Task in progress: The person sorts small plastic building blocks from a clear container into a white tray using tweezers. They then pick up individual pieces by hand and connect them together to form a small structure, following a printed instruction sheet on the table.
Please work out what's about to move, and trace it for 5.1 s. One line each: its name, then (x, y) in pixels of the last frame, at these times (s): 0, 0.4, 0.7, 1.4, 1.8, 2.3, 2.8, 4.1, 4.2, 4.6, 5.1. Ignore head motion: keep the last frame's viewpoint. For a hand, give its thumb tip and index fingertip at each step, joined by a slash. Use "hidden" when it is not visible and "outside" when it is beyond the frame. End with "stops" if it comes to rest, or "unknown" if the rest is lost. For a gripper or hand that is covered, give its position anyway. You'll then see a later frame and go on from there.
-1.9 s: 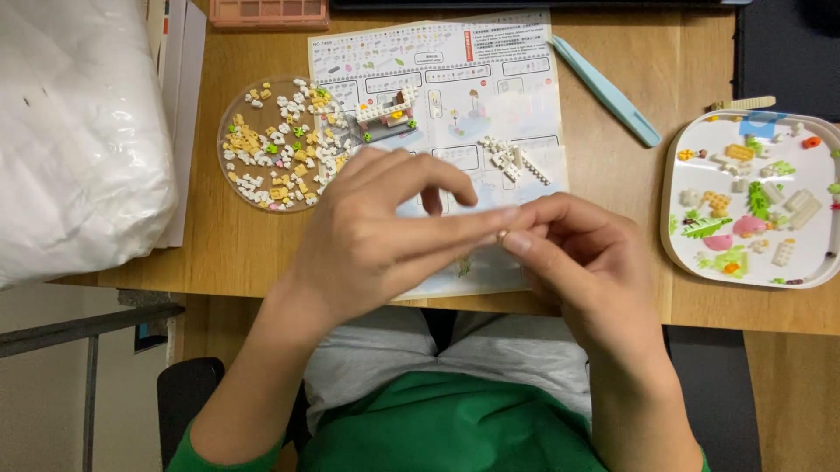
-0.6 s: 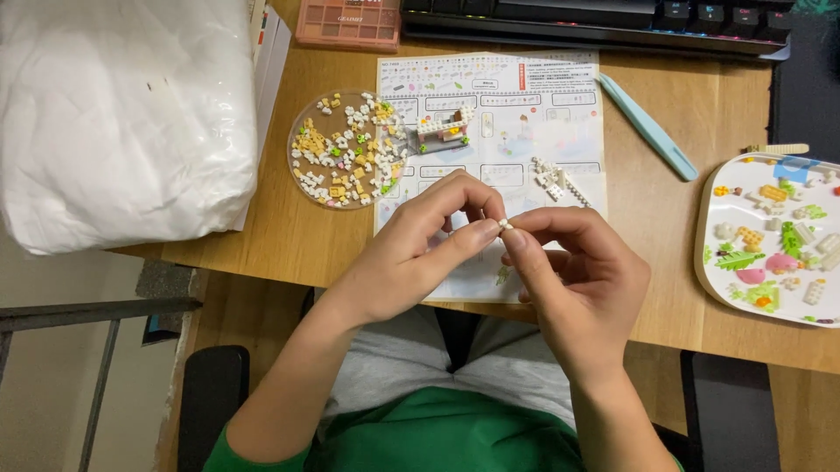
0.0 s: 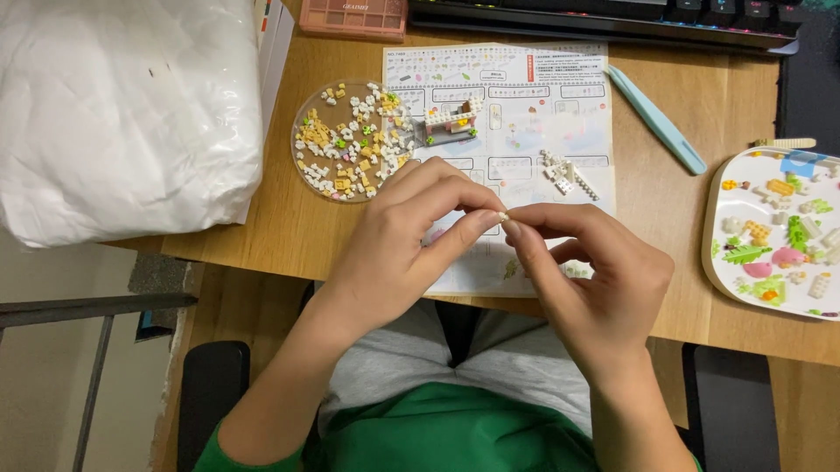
small white building block: (505, 218) (485, 248) (480, 254) (467, 269) (471, 264) (478, 244) (422, 193) (406, 185) (407, 184) (447, 208) (470, 242)
tiny white building block: hidden hidden hidden hidden hidden hidden hidden hidden hidden (550, 219) (487, 244)
left hand: (492, 218)/(496, 216) (477, 247)/(469, 246) (467, 275)/(461, 273) (455, 270)/(456, 261) (458, 260)/(464, 251) (471, 245)/(475, 230) (416, 198)/(431, 198) (401, 191)/(418, 191) (402, 192)/(417, 193) (440, 214)/(439, 210) (461, 246)/(456, 242)
right hand: (514, 221)/(517, 219) (500, 252)/(500, 248) (490, 280)/(487, 273) (476, 279)/(479, 274) (478, 271)/(478, 266) (491, 252)/(481, 247) (587, 170)/(579, 157) (566, 185)/(571, 176) (568, 186)/(575, 177) (550, 216)/(567, 218) (497, 243)/(495, 243)

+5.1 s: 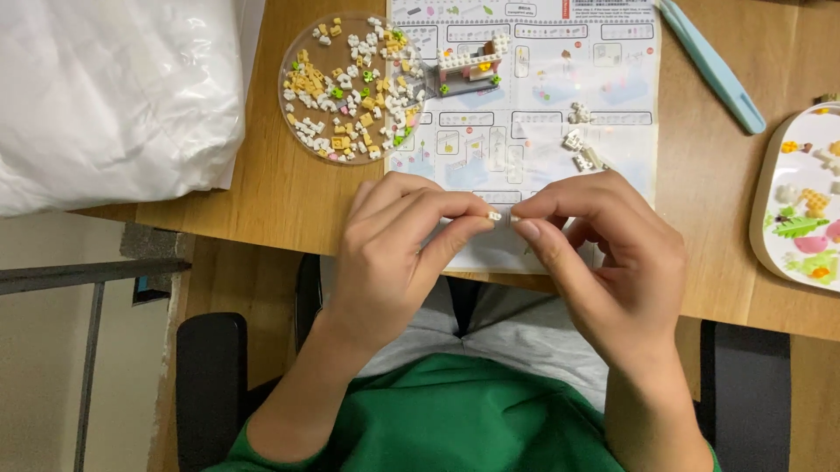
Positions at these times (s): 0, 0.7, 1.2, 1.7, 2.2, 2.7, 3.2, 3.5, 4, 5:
small white building block: (495, 215) (503, 222) (502, 231) (519, 235) (508, 231) (508, 231) (513, 233) (514, 243) (513, 243) (506, 251)
tiny white building block: (514, 218) (508, 224) (505, 232) (522, 236) (512, 231) (512, 231) (517, 233) (516, 244) (517, 246) (510, 251)
left hand: (485, 220)/(478, 215) (497, 217)/(489, 213) (496, 234)/(486, 228) (512, 235)/(504, 233) (499, 249)/(497, 229) (508, 235)/(496, 224) (503, 234)/(499, 229) (508, 243)/(497, 240) (509, 251)/(503, 243) (501, 252)/(495, 254)
right hand: (526, 217)/(523, 217) (520, 220)/(521, 220) (518, 231)/(514, 228) (535, 234)/(534, 225) (523, 228)/(519, 225) (516, 230)/(522, 229) (526, 237)/(526, 224) (521, 252)/(529, 226) (526, 249)/(528, 223) (525, 249)/(531, 240)

